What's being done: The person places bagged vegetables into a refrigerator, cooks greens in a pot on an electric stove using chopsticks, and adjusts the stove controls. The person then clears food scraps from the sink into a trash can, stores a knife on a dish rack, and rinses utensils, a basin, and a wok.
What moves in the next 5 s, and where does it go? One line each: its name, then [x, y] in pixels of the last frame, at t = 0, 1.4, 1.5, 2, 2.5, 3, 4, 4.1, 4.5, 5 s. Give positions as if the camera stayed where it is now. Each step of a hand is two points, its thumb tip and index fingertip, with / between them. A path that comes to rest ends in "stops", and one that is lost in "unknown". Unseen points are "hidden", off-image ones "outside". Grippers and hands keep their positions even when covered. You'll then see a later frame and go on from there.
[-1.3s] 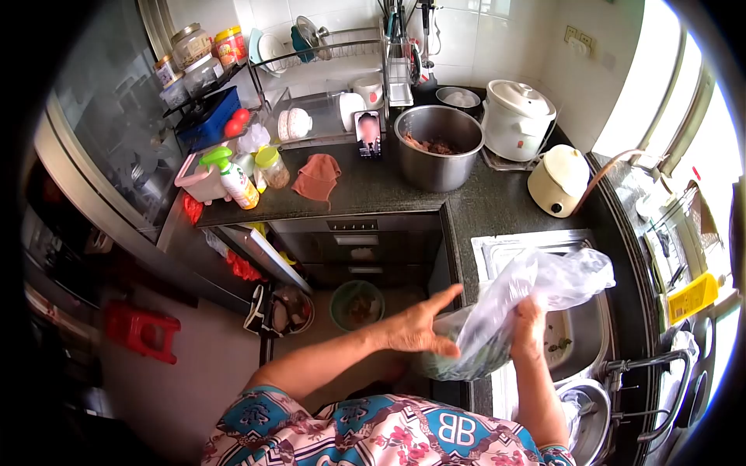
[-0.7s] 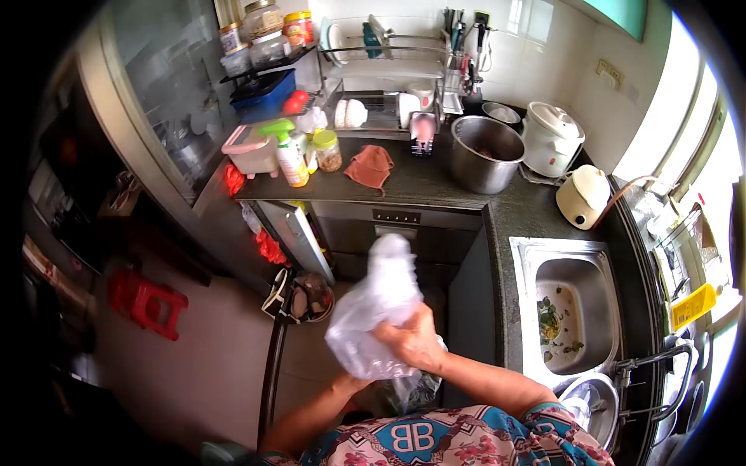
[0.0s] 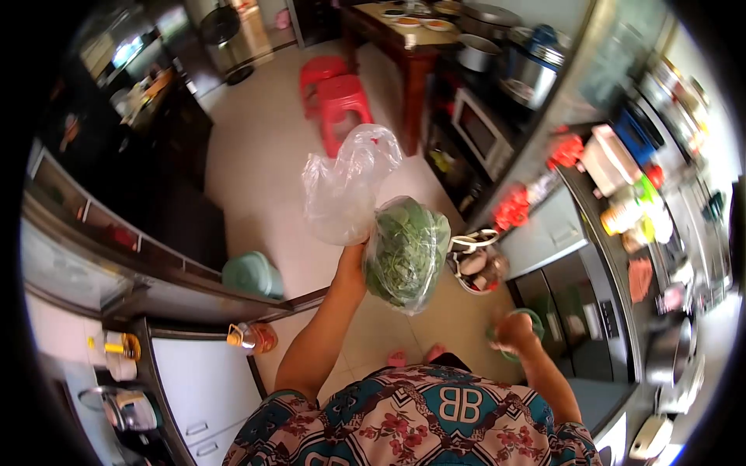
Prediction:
clear plastic bag of greens: [400, 245] [179, 203] [166, 206] [148, 190] [157, 188] [147, 185] [130, 138] [127, 136] [95, 142] [89, 152]
black refrigerator door: [76, 128] [76, 128] [76, 128] [73, 128] [73, 119] [119, 55] [112, 63] stops
left hand: [358, 226]/[378, 220] [168, 200]/[168, 199] [151, 208]/[152, 208] [137, 208]/[142, 211] [149, 199]/[155, 199] [140, 188]/[136, 192] [127, 132]/[123, 133] [121, 131]/[117, 134] [110, 135]/[96, 156] [97, 147]/[92, 156]
right hand: [491, 314]/[483, 299] [169, 204]/[169, 201] [151, 202]/[152, 202] [86, 191]/[86, 204] [97, 174]/[98, 182] [175, 86]/[170, 96] [127, 135]/[117, 143] [124, 135]/[114, 140] [96, 129]/[91, 122] [100, 144]/[88, 135]

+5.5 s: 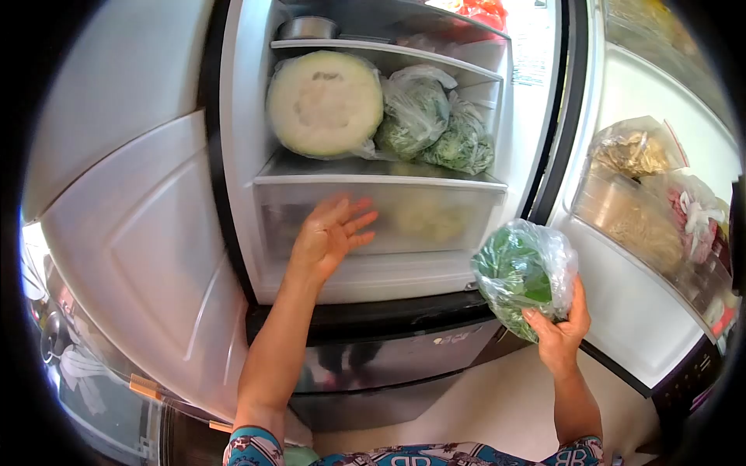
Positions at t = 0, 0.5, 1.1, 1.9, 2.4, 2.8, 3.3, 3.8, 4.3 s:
clear plastic bag of greens: [523, 276] [416, 16] [383, 18] [403, 28] [403, 28] [403, 28] hidden hidden hidden
black refrigerator door: [653, 210] [653, 210] [653, 210] [653, 210] [625, 204] [627, 205] [590, 245] [440, 233] [430, 232]
left hand: [345, 199]/[353, 194] [323, 302]/[316, 287] [322, 304]/[318, 293] [319, 303]/[317, 293] [332, 305]/[329, 294] [379, 370]/[380, 360] outside unknown
right hand: [527, 310]/[565, 268] [442, 42]/outside [380, 34]/[382, 11] [362, 334]/[363, 320] [604, 358]/[602, 350] [615, 381]/[607, 370] [538, 426]/[522, 416] [367, 367]/[361, 357] [348, 309]/[352, 331]

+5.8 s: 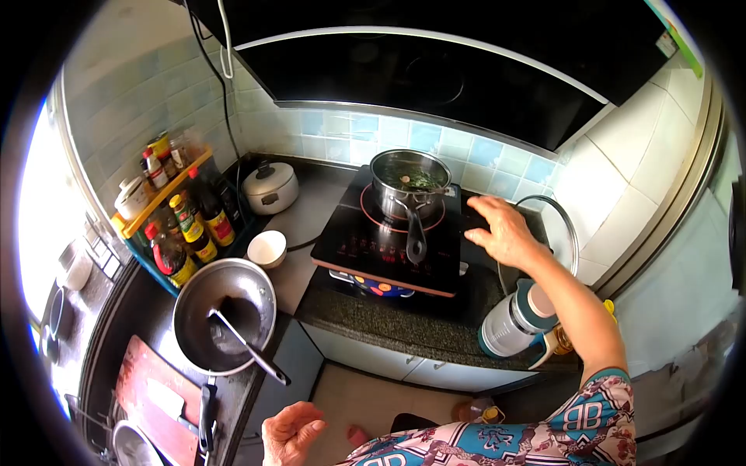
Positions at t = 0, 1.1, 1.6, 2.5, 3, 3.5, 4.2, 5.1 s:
pair of dark chopsticks: hidden [451, 150] [439, 142] [447, 158] [456, 142] [461, 149] [437, 159] [441, 159]
left hand: [323, 422]/[317, 409] [432, 228]/[427, 236] [432, 237]/[426, 237] [432, 239]/[426, 235] stops
right hand: [471, 235]/[471, 204] [454, 147]/[452, 149] [451, 130]/[445, 134] [457, 143]/[453, 145] [476, 127]/[469, 127] [469, 127]/[467, 135] [454, 140]/[449, 146] [454, 140]/[451, 151]

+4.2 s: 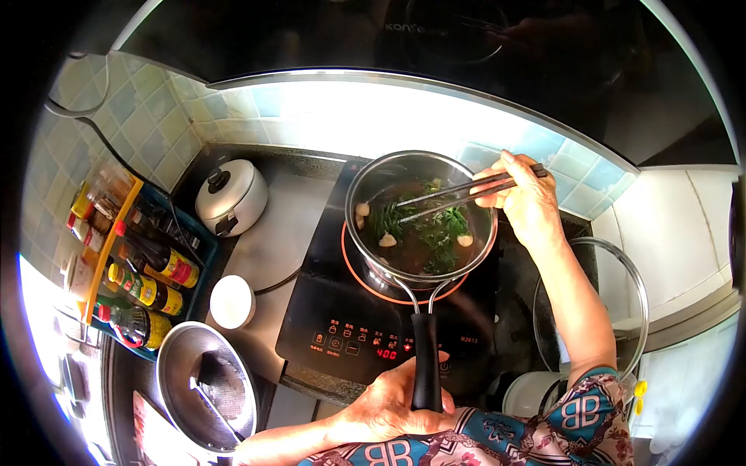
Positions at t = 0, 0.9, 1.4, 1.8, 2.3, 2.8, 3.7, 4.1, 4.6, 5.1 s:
pair of dark chopsticks: [472, 192] [480, 190] [523, 176] [496, 215] [494, 200] [485, 214] [486, 204] [463, 226] [462, 265] [471, 253]
left hand: [450, 426]/[442, 356] [448, 425]/[440, 355] [452, 425]/[441, 357] [451, 424]/[441, 358] [450, 421]/[442, 358] [451, 423]/[442, 357] [445, 423]/[440, 357] [384, 389]/[382, 348] [311, 373]/[304, 351] [334, 397]/[330, 386]
right hand: [509, 155]/[498, 165] [507, 154]/[499, 173] [560, 145]/[548, 156] [506, 187]/[497, 195] [520, 152]/[512, 173] [511, 167]/[505, 186] [506, 164]/[495, 182] [490, 208]/[485, 205] [476, 286]/[475, 256] [524, 248]/[509, 226]

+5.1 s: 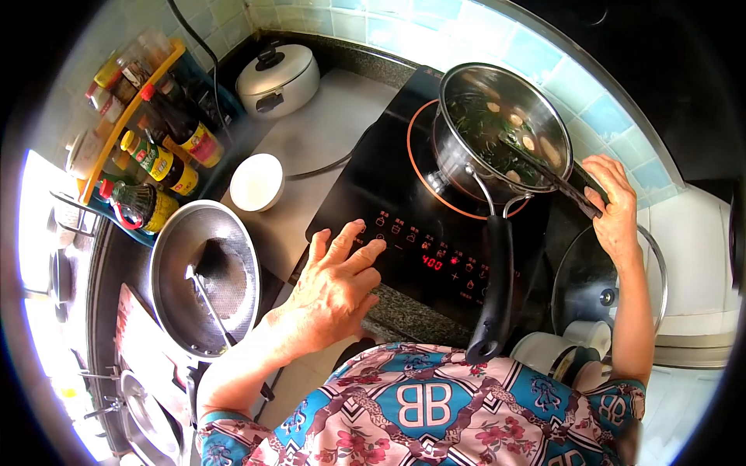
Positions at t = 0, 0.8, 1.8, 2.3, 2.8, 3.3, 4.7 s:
left hand: [368, 302]/[369, 286] [375, 299]/[377, 283] [341, 303]/[337, 283] [341, 305]/[331, 288] [308, 304]/[298, 288] [277, 308]/[270, 291] outside
right hand: [592, 195]/[588, 167] [546, 275]/[549, 266] [487, 307]/[481, 289] [481, 311]/[473, 295] [501, 300]/[523, 296] [500, 295]/[497, 284] [226, 465]/[212, 462]

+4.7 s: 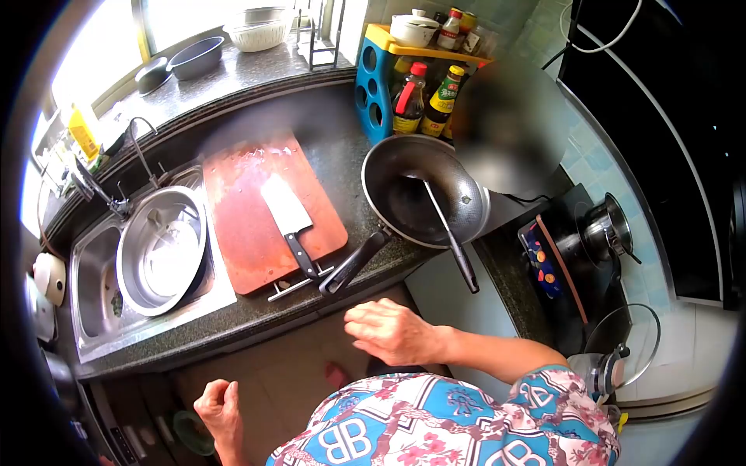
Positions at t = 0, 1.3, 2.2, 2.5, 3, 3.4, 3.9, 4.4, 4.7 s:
metal wok with black handle: [423, 191] [408, 183] [383, 178] [379, 185] [253, 246] [129, 323] hidden hidden hidden
metal spatula with dark handle: [446, 230] [431, 201] [436, 221] [432, 218] hidden hidden hidden hidden hidden
green vegetable scraps: [117, 304] [117, 304] [117, 304] [117, 304] [117, 304] [117, 304] [108, 309] [139, 306] [145, 314]
left hand: [232, 384]/[230, 391] [388, 255]/[387, 270] [378, 264]/[378, 268] [381, 269]/[384, 275] [228, 315]/[226, 292] [141, 410]/[138, 401] [115, 429]/[115, 428] [83, 365]/[77, 359] [81, 350]/[74, 344]
right hand: [363, 345]/[354, 330] [449, 255]/[452, 231] [444, 259]/[444, 238] [444, 246]/[444, 226] [237, 237]/[219, 214] [123, 332]/[114, 313] [104, 314]/[102, 299] [128, 296]/[127, 291] [131, 306]/[134, 305]

